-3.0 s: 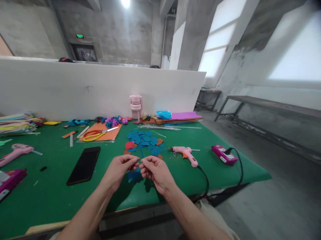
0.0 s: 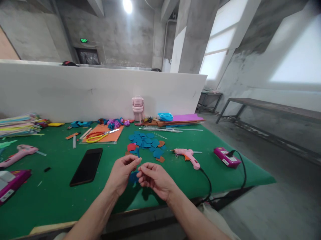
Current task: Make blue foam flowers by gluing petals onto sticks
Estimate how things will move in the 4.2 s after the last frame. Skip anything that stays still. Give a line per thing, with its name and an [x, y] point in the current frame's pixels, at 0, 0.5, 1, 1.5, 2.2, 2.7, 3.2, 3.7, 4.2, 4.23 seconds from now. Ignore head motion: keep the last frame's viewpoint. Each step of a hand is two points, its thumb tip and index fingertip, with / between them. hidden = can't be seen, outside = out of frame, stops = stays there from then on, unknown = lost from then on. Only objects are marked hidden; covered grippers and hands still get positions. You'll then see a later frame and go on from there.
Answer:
thin stick with rolled blue foam tip: [139, 163] [145, 160] [143, 160] [143, 161] [143, 161] [143, 161] [154, 156] [146, 157] [140, 159] [140, 159]
left hand: [142, 161]/[141, 162] [143, 160]/[144, 158] [145, 161]/[144, 161] [144, 161]/[144, 161] [143, 162]/[143, 163] [143, 162]/[143, 163] [141, 166]/[135, 177] [138, 163]/[140, 160] [143, 161]/[142, 165] [143, 161]/[142, 166]
right hand: [143, 166]/[140, 169] [147, 160]/[146, 163] [145, 162]/[146, 164] [145, 162]/[145, 165] [145, 162]/[145, 165] [146, 163]/[145, 166] [155, 155]/[153, 157] [148, 158]/[146, 161] [143, 162]/[141, 167] [143, 163]/[141, 168]

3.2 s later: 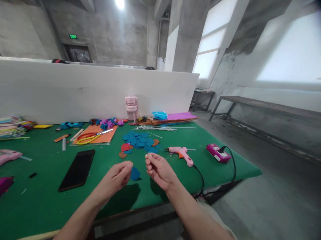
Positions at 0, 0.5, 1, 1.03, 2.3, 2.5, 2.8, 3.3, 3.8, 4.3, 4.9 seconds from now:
thin stick with rolled blue foam tip: [147, 155] [139, 158] [133, 160] [133, 160] [123, 154] [119, 153] [106, 147] [142, 160] [144, 158] stops
blue foam petal: [134, 174] [134, 174] [134, 174] [134, 174] [134, 174] [130, 183] [144, 165] hidden hidden hidden hidden
left hand: [133, 167]/[128, 179] [131, 163]/[134, 160] [136, 161]/[136, 166] [136, 161]/[136, 166] [125, 155]/[130, 152] [121, 154]/[127, 151] [112, 152]/[116, 148] [143, 164]/[146, 167] [145, 166]/[147, 167] [143, 166]/[145, 165] [141, 166]/[144, 165]
right hand: [148, 155]/[147, 157] [141, 158]/[139, 162] [136, 163]/[134, 168] [136, 163]/[134, 168] [129, 180]/[125, 164] [134, 172]/[132, 173] [148, 161]/[146, 157] [143, 158]/[141, 154] [144, 160]/[141, 158] [146, 159]/[144, 156] [155, 158]/[150, 156]

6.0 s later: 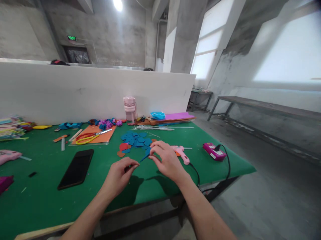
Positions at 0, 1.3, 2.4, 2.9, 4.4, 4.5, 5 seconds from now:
thin stick with rolled blue foam tip: [142, 160] [139, 157] [139, 154] [162, 142] [104, 157] [108, 164] [100, 209]
blue foam petal: hidden hidden hidden [122, 176] [122, 176] [122, 176] [152, 184]
left hand: [138, 166]/[141, 166] [141, 162]/[142, 163] [140, 163]/[140, 165] [122, 165]/[127, 165] [104, 155]/[109, 152] [107, 157]/[112, 155] [99, 201]/[101, 198]
right hand: [152, 156]/[151, 155] [139, 155]/[136, 154] [138, 158]/[136, 158] [161, 143]/[159, 144] [127, 186]/[125, 161] [119, 190]/[121, 162] [152, 198]/[154, 192]

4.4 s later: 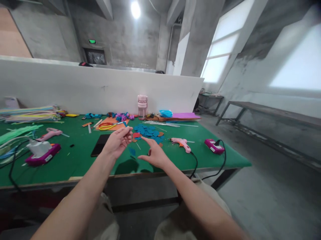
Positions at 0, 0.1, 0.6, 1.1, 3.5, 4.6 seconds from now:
thin stick with rolled blue foam tip: [129, 131] [132, 135] [127, 159] [139, 164] hidden [148, 139]
blue foam petal: [133, 152] [136, 152] [158, 161] [154, 165] [157, 143] [150, 146]
pink hot glue gun with orange trigger: [182, 143] [182, 143] [182, 143] [182, 143] [182, 143] [180, 133]
left hand: [130, 129]/[132, 129] [132, 129]/[134, 130] [127, 155]/[127, 154] [147, 168]/[147, 165] unknown
right hand: [141, 156]/[141, 139] [135, 158]/[137, 140] [159, 165]/[160, 163] [156, 172]/[157, 168] [159, 147]/[161, 148] [182, 139]/[182, 137]

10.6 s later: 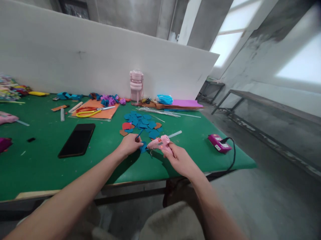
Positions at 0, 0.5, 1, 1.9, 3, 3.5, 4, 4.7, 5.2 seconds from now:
thin stick with rolled blue foam tip: [138, 135] [138, 135] [138, 135] [129, 164] [141, 158] [162, 169] stops
blue foam petal: [143, 147] [143, 147] [143, 147] [143, 147] [150, 149] [158, 143] stops
pink hot glue gun with orange trigger: [162, 143] [162, 143] [172, 141] [187, 156] [196, 159] stops
left hand: [143, 144]/[140, 145] [142, 144]/[140, 145] [144, 143]/[142, 144] [145, 176]/[138, 168] [146, 172]/[146, 167] [163, 181]/[163, 183] [170, 187]/[170, 179] stops
right hand: [164, 150]/[162, 150] [164, 150]/[163, 150] [175, 144]/[171, 147] [185, 147]/[182, 143] [163, 169]/[160, 171] [175, 163]/[171, 167] [176, 164]/[171, 168] [175, 166]/[171, 169] [176, 167]/[173, 169]

